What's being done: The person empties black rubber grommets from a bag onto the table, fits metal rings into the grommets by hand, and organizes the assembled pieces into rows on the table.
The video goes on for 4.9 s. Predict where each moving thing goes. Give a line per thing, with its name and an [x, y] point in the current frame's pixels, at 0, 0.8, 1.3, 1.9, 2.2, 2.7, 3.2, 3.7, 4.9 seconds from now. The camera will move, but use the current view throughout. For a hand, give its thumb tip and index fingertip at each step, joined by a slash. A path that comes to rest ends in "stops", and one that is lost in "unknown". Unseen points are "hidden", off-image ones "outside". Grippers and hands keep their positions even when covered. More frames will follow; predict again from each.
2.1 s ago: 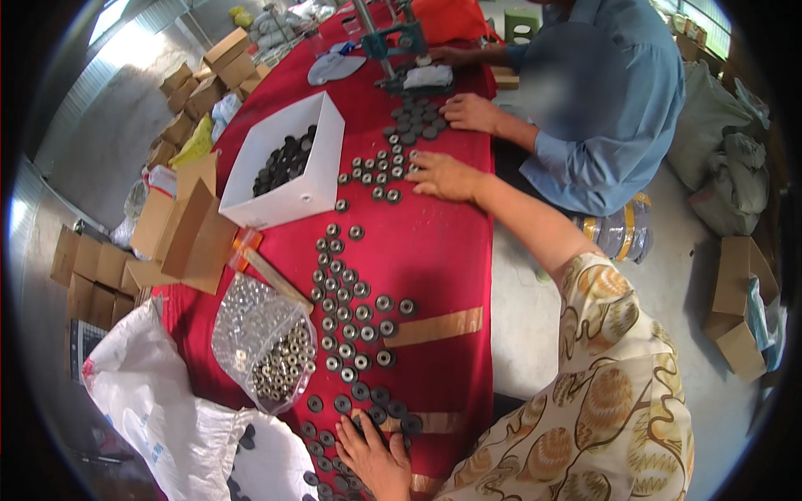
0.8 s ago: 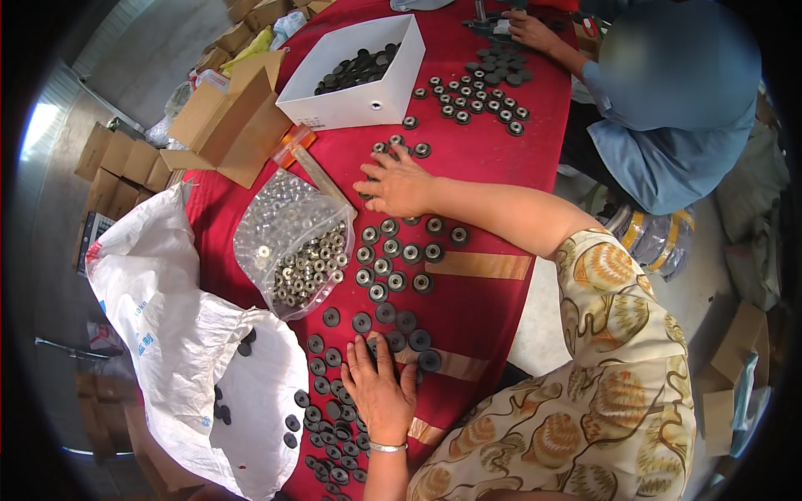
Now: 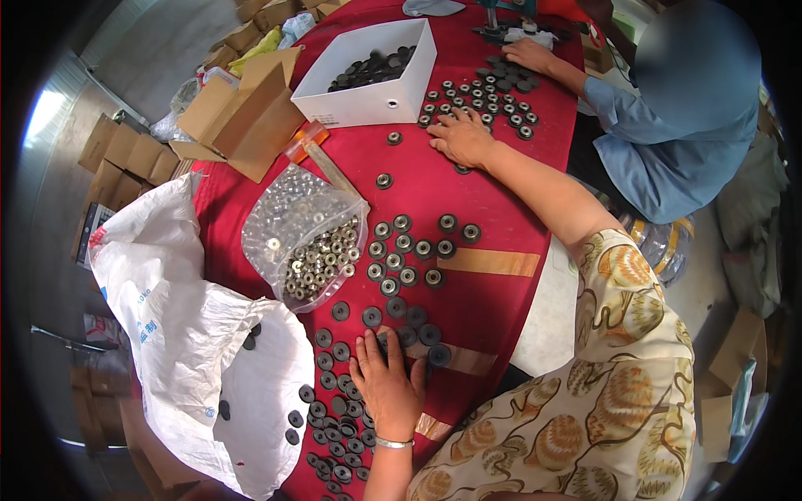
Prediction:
bunch of black grommets with metal rings: [456, 128] [474, 125] [474, 125] [474, 125] [474, 125] [474, 125] [474, 125] [474, 125] hidden
bunch of black grommets with metal rings: [407, 250] [407, 250] [401, 253] [457, 161] [463, 166] [463, 160] [442, 157] [455, 158] [455, 158]
bunch of black rubber grommets: [403, 329] [403, 329] [403, 329] [403, 329] [403, 329] [403, 329] [403, 329] [403, 329] [405, 286]
left hand: [418, 361]/[387, 332] [417, 361]/[387, 333] [414, 356]/[384, 329] [415, 355]/[385, 329] [413, 357]/[384, 330] [414, 356]/[384, 329] [412, 357]/[383, 330] [413, 361]/[383, 334] [382, 312]/[356, 291]
right hand: [432, 145]/[428, 131] [402, 177]/[399, 156] [391, 291]/[370, 277] [443, 188]/[428, 176] [477, 168]/[467, 149] [473, 191]/[460, 163] [450, 183]/[439, 156] [390, 218]/[383, 187] [410, 324]/[391, 294]

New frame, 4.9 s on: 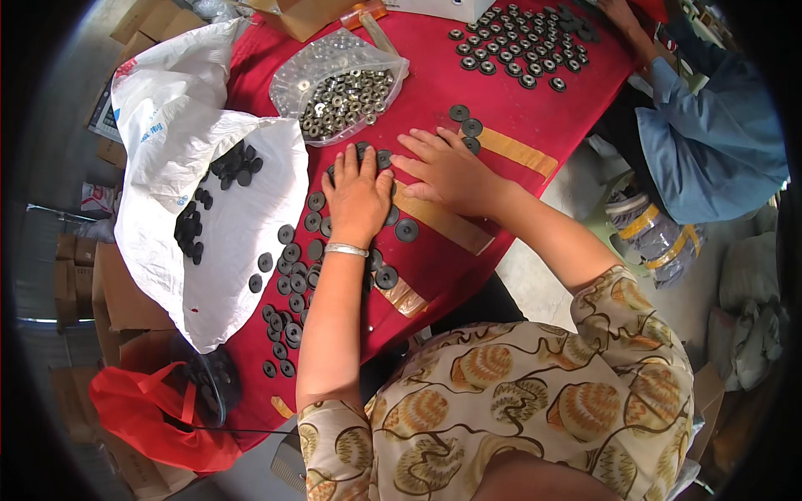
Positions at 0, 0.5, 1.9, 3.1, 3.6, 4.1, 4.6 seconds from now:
bunch of black rubber grommets: [420, 150] [437, 138] [438, 133] [433, 129] stops
bunch of black rubber grommets: [293, 288] [293, 288] [293, 288] [306, 258] [298, 286] stops
black rubber grommet: hidden hidden hidden [400, 216] [400, 216] [412, 197] [421, 193]
left hand: [389, 172]/[370, 148] [395, 131]/[396, 126] [393, 217]/[378, 184] [334, 220]/[316, 197] [382, 216]/[368, 188] [353, 236]/[344, 210] [414, 255]/[412, 221]
right hand: [413, 188]/[403, 155] [435, 176]/[430, 146] [425, 167]/[417, 145] [459, 179]/[451, 154] [437, 189]/[434, 170] [412, 199]/[406, 188] [447, 194]/[441, 179]

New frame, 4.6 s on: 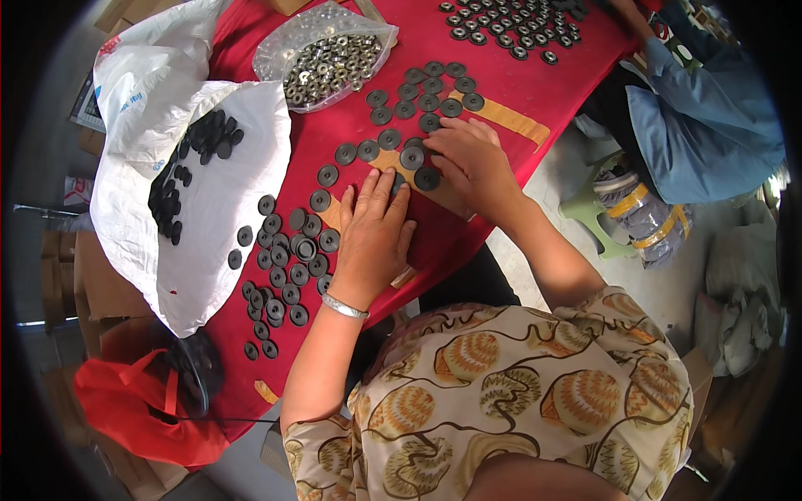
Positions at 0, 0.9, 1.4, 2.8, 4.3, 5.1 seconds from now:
bunch of black rubber grommets: [288, 257] [288, 257] [288, 257] [327, 206] [326, 217] [335, 204]
left hand: [403, 222]/[402, 186] [389, 170]/[365, 141] [326, 199]/[302, 173] [355, 212]/[350, 189] [336, 254]/[335, 231] [361, 218]/[334, 180]
right hand: [439, 159]/[432, 144] [417, 193]/[403, 170] [407, 194]/[395, 171] [400, 222]/[387, 202] [369, 221]/[358, 205] [389, 116]/[382, 91]

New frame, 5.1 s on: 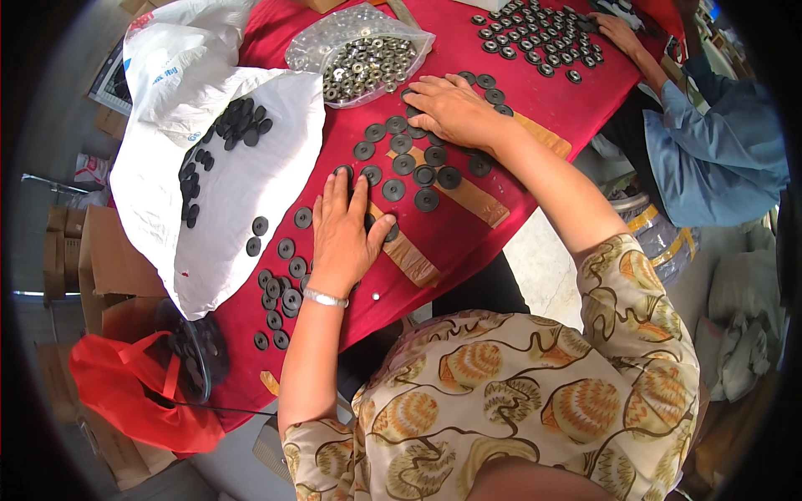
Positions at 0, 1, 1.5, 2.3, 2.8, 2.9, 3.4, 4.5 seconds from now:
bunch of black rubber grommets: [361, 200] [324, 231] [324, 236] [326, 218] [326, 218] [326, 218] [326, 218] [356, 200]
black rubber grommet: hidden hidden hidden [382, 223] [362, 243] [355, 244] hidden hidden
left hand: [385, 216]/[361, 177] [345, 229]/[326, 197] [326, 236]/[310, 206] [393, 240]/[392, 220] [377, 241]/[367, 216] [365, 243]/[353, 215] [177, 368]/[165, 355] [343, 234]/[326, 206]
right hand: [418, 120]/[412, 95] [372, 268]/[357, 243] [439, 187]/[425, 170] [432, 166]/[426, 158] [423, 169]/[416, 160] [393, 198]/[392, 194] [344, 286]/[323, 272] [402, 211]/[399, 182]

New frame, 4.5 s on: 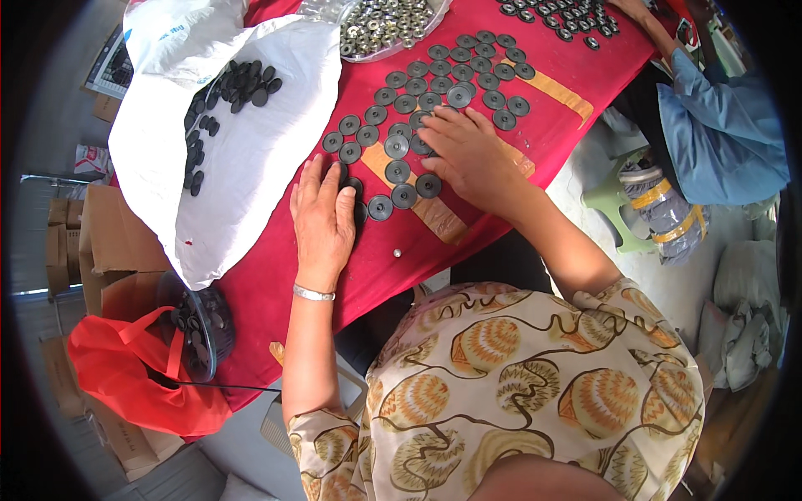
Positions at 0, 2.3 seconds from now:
left hand: [360, 191]/[341, 163] [409, 192]/[394, 165]
right hand: [423, 167]/[419, 137] [460, 196]/[452, 177]

